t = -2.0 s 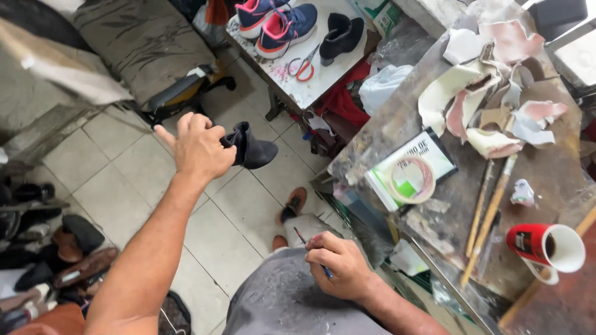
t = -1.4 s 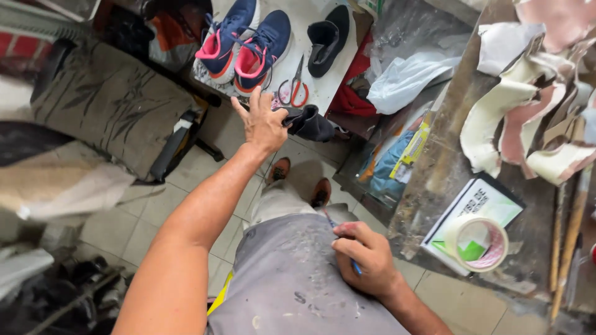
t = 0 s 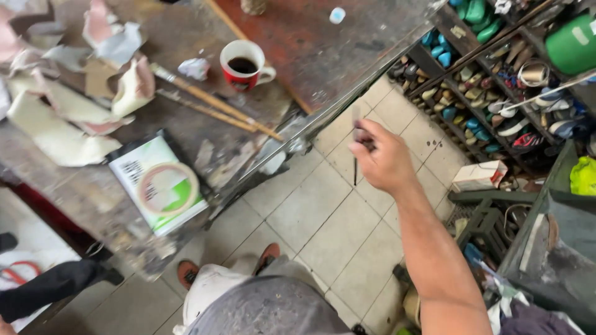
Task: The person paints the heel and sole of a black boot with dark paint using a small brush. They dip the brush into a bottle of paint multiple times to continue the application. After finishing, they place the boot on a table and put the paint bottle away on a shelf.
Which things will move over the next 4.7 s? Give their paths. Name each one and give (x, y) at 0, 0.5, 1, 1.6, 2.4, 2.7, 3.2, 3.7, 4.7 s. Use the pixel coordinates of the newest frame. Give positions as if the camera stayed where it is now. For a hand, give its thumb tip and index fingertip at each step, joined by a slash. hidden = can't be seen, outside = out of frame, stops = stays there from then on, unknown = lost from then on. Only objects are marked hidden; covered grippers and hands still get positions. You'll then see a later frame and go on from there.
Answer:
thin blue paintbrush: (356, 149) (308, 64) (314, 69) stops
right hand: (349, 141)/(354, 123) (321, 61)/(320, 42) outside outside outside outside outside outside outside

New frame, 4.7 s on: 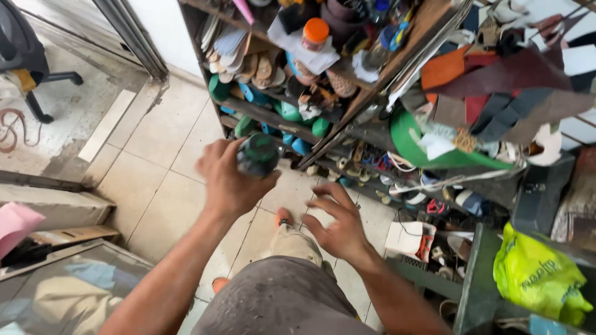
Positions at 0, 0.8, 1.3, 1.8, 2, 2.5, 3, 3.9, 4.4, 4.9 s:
dark paint bottle with yellow label: (255, 158) (345, 53) (356, 49) (349, 41) (349, 41) hidden hidden hidden hidden hidden
green bottle cap: (261, 149) (351, 38) (367, 34) (361, 20) (361, 20) hidden hidden hidden hidden hidden
left hand: (277, 175)/(249, 139) (353, 70)/(333, 34) (362, 72)/(342, 38) (363, 74)/(329, 31) (253, 85)/(272, 73) (283, 275)/(257, 231) outside outside unknown
right hand: (303, 216)/(306, 204) (366, 194)/(367, 192) (356, 187)/(356, 184) (354, 188)/(354, 185) (340, 182)/(338, 175) (267, 203)/(252, 194) outside outside outside outside

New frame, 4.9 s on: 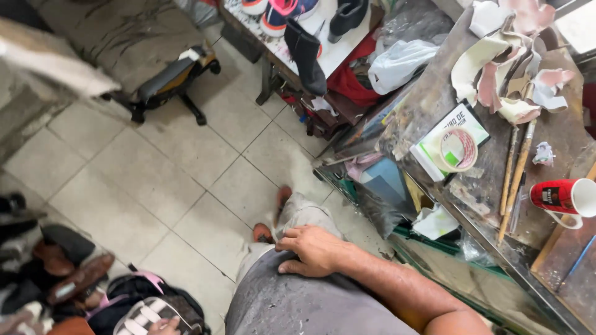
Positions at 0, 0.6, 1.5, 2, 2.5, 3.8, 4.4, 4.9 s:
black heeled ankle boot: (304, 54) (304, 54) (300, 62) (327, 164) (340, 309) outside outside outside
left hand: (179, 313)/(173, 319) (258, 98)/(266, 83) (280, 54)/(282, 54) (292, 141)/(318, 141) (300, 287)/(318, 285) outside outside outside
right hand: (279, 271)/(278, 251) (297, 162)/(300, 155) (251, 158)/(265, 158) (284, 211)/(293, 212) outside outside outside outside

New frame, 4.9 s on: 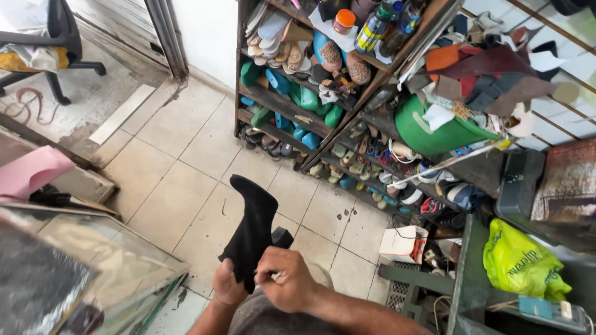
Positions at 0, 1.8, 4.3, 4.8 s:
black heeled ankle boot: (253, 231) (201, 215) hidden hidden
left hand: (227, 259)/(249, 241) (208, 237)/(207, 241) unknown
right hand: (260, 272)/(261, 283) (306, 180)/(301, 179) outside (294, 11)/(291, 5)

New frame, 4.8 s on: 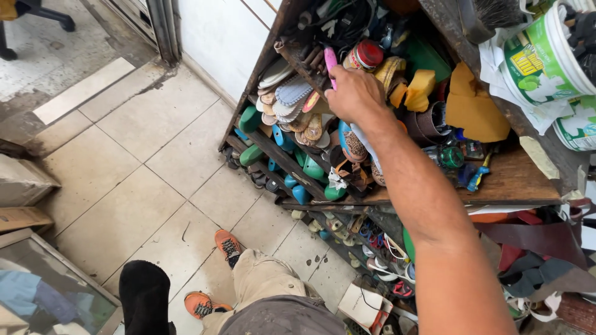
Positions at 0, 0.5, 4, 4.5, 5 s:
pink-handled tool: (332, 65) (349, 67) (330, 82) stops
black-bristled shoe brush: (494, 16) (494, 16) (494, 16) (489, 38) (408, 271)
right hand: (332, 96)/(331, 83) (356, 71)/(357, 70) (448, 38)/(464, 18) (450, 43)/(463, 24) (431, 184)/(427, 170)

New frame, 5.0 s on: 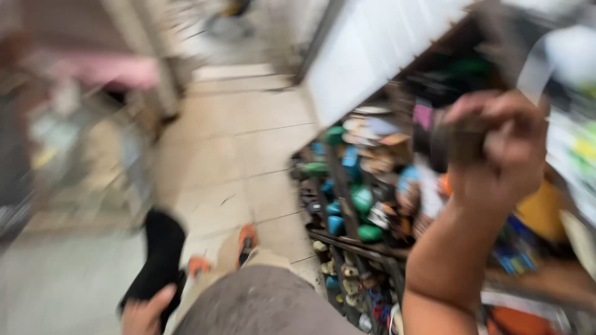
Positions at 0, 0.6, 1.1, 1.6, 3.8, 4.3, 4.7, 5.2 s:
black heeled ankle boot: (158, 265) outside outside outside hidden hidden hidden hidden
black-bristled shoe brush: (452, 140) outside outside outside hidden hidden hidden hidden
left hand: (171, 289)/(172, 252) outside outside outside unknown
right hand: (482, 146)/(483, 133) outside/(184, 326) outside outside unknown

